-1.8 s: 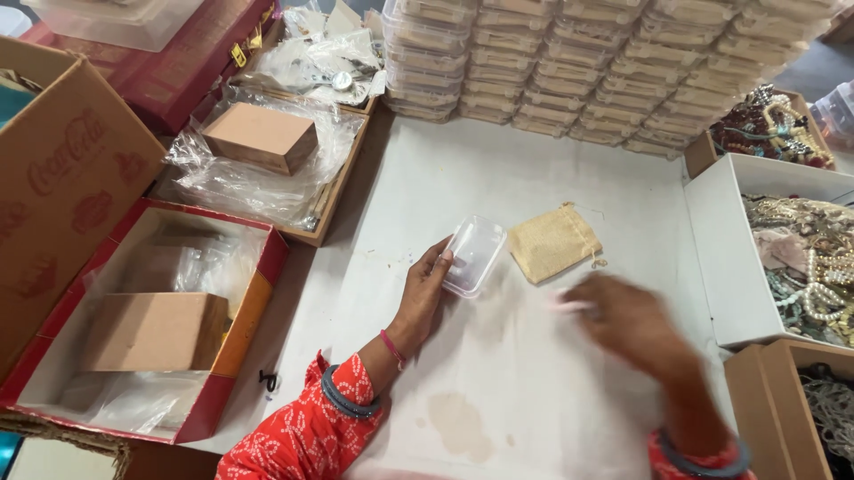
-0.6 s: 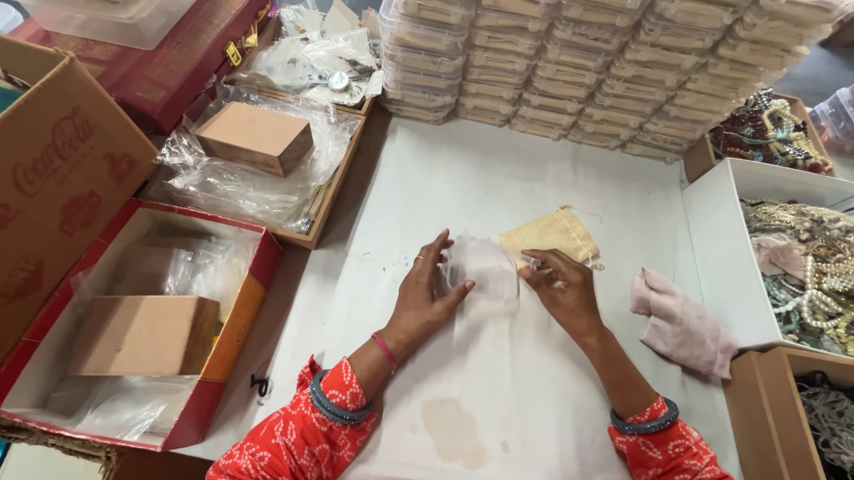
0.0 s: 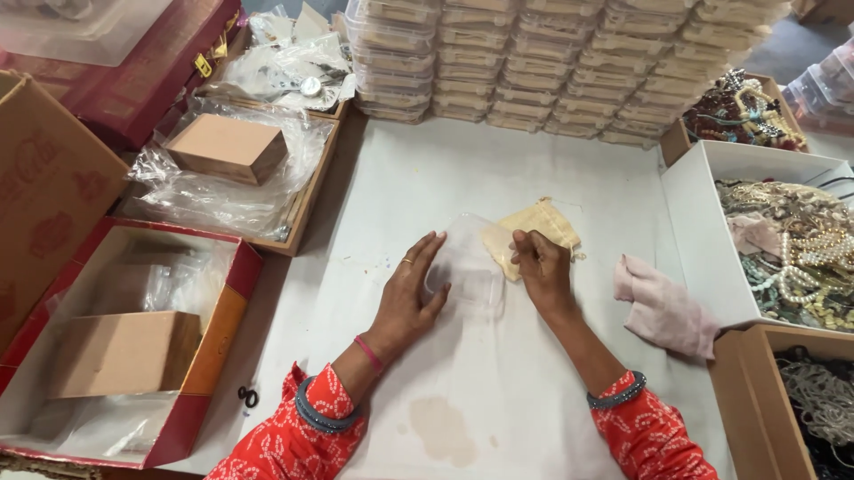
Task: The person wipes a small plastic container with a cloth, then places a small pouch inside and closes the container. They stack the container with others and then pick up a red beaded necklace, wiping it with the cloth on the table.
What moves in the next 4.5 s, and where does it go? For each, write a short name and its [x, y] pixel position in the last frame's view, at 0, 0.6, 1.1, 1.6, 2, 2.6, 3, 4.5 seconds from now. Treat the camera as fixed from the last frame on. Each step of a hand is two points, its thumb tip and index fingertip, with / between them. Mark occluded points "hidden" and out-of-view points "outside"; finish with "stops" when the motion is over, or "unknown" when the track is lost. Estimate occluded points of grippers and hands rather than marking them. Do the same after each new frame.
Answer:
small clear plastic container: [468, 277] [477, 274] [417, 257] stops
beige drawstring pouch: [534, 229] [534, 229] [527, 238] [565, 224] [519, 268] [481, 275] [480, 277] [457, 282]
left hand: [445, 289]/[436, 232] [446, 291]/[443, 238] [450, 282]/[439, 238] [464, 293]/[462, 255] [481, 323]/[467, 251] [471, 295]/[472, 275] [469, 291]/[470, 274] [449, 276]/[453, 264]
right hand: [515, 233]/[514, 252] [578, 218]/[575, 220] [550, 240]/[575, 231] [592, 220]/[600, 216] [561, 245]/[565, 234] [496, 277]/[502, 241] [498, 281]/[502, 266] [523, 264]/[518, 234]

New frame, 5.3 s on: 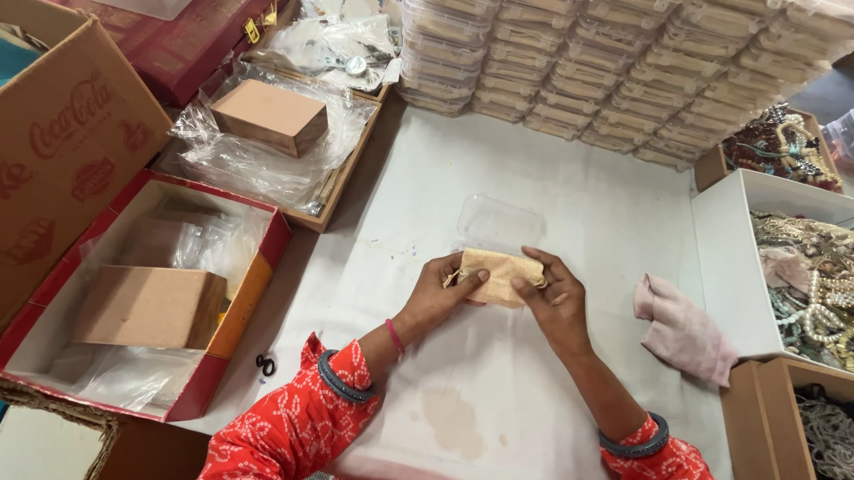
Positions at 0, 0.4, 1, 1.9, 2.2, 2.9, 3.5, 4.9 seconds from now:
small clear plastic container: [499, 236] [499, 236] [499, 236] [499, 236] [499, 236] [499, 236] [495, 259] [502, 258]
beige drawstring pouch: [500, 277] [501, 284] [500, 287] [498, 297] [497, 298] [501, 272] stops
left hand: [486, 272]/[490, 264] [487, 281]/[494, 266] [484, 262]/[488, 274] [495, 279]/[496, 276] [495, 279]/[499, 279] [458, 245]/[475, 241] [453, 280]/[462, 250] [484, 301]/[481, 294]
right hand: [519, 279]/[523, 253] [526, 271]/[520, 258] [513, 281]/[514, 268] [518, 277]/[508, 275] [512, 279]/[508, 281] [517, 278]/[516, 272] [516, 272]/[522, 266] [516, 273]/[531, 242]

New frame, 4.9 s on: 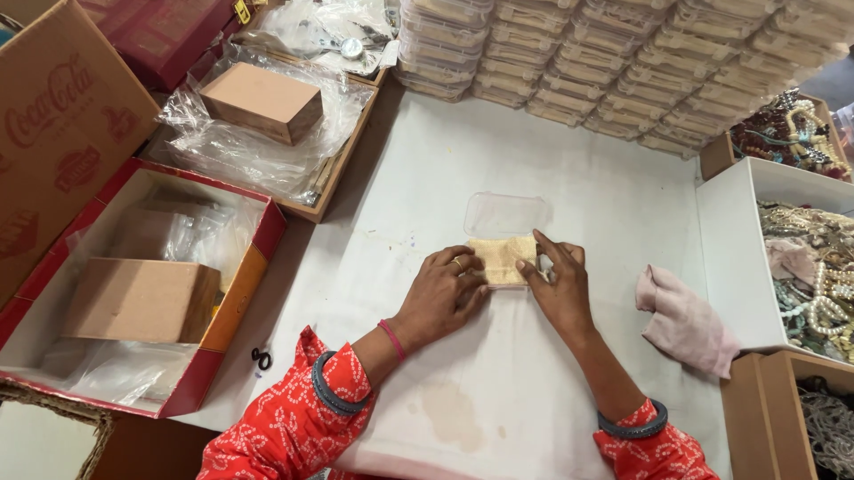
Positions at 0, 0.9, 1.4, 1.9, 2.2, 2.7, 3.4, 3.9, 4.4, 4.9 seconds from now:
left hand: [485, 293]/[482, 286] [488, 295]/[484, 266] [487, 296]/[482, 267] [500, 306]/[506, 268] [499, 305]/[505, 269] [498, 307]/[505, 270] [480, 310]/[494, 257] [480, 290]/[481, 276] [492, 298]/[495, 279] [487, 280]/[488, 267]
right hand: [517, 265]/[534, 233] [521, 267]/[525, 241] [504, 274]/[502, 256] [537, 265]/[536, 255] [533, 270]/[533, 259] [534, 275]/[536, 267] [526, 271]/[525, 265] stops

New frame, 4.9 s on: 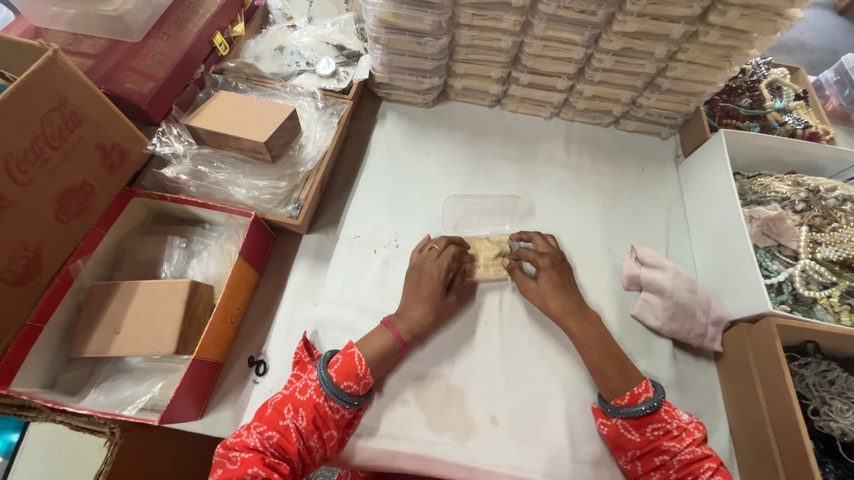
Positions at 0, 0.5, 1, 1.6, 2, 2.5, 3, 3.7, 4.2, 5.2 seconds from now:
left hand: [470, 277]/[470, 264] [473, 282]/[475, 271] [475, 291]/[481, 268] [473, 291]/[478, 271] [463, 305]/[473, 275] [446, 286]/[455, 257] [459, 286]/[455, 262] [464, 283]/[459, 264] [467, 284]/[463, 267] [453, 282]/[458, 264]
right hand: [507, 262]/[510, 260] [505, 262]/[509, 262] [512, 256]/[513, 249] [519, 239]/[518, 210] [505, 276]/[503, 257] [504, 280]/[501, 258] [509, 274]/[501, 259] [510, 270]/[502, 261] [512, 259]/[515, 239] [509, 265]/[511, 243]

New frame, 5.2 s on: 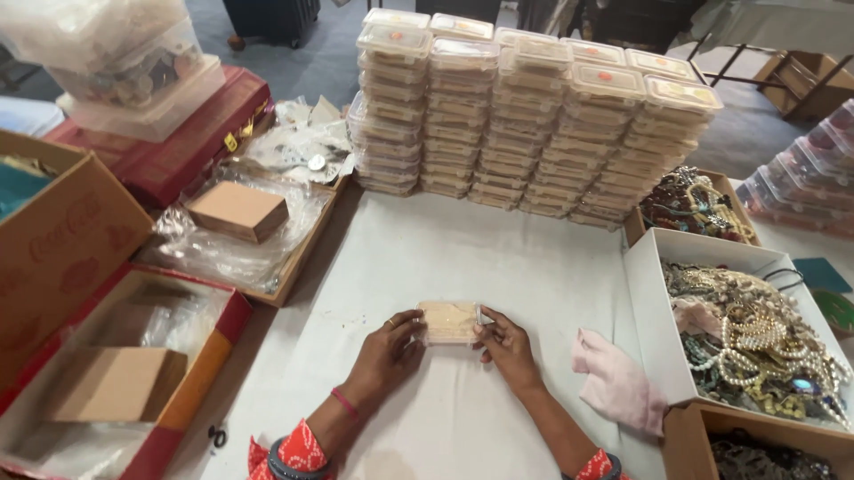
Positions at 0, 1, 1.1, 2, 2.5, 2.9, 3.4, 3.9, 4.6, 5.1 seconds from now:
small clear plastic container: [450, 323] [451, 321] [452, 319] [487, 119] [557, 57] [694, 65] [495, 12] [463, 6] [487, 18] [479, 33]
beige drawstring pouch: [450, 323] [450, 321] [451, 319] [487, 117] [557, 55] [694, 65] [495, 12] [463, 6] [487, 19] [479, 35]
right hand: [476, 329]/[480, 309] [478, 330]/[486, 311] [479, 329]/[485, 311] [526, 128]/[533, 118] [597, 63]/[609, 64] [738, 68]/[738, 82] [527, 12]/[538, 16] outside/[494, 1] [518, 4]/[526, 15] [510, 23]/[520, 20]

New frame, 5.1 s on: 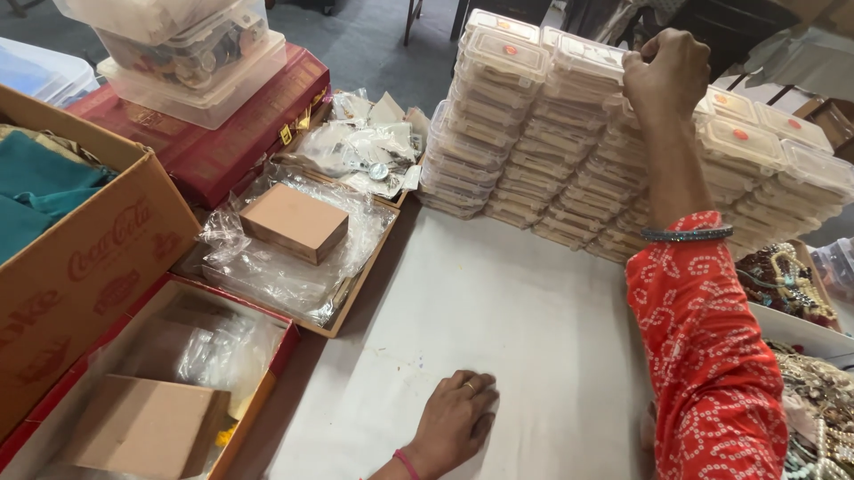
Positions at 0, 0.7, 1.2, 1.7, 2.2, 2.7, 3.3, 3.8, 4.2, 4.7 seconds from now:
left hand: [488, 417]/[495, 398] [503, 413]/[515, 395] [528, 430]/[535, 408] [541, 408]/[543, 395] [541, 417]/[549, 400] stops
right hand: [633, 55]/[647, 54] outside/[744, 465] outside outside outside outside outside outside outside outside

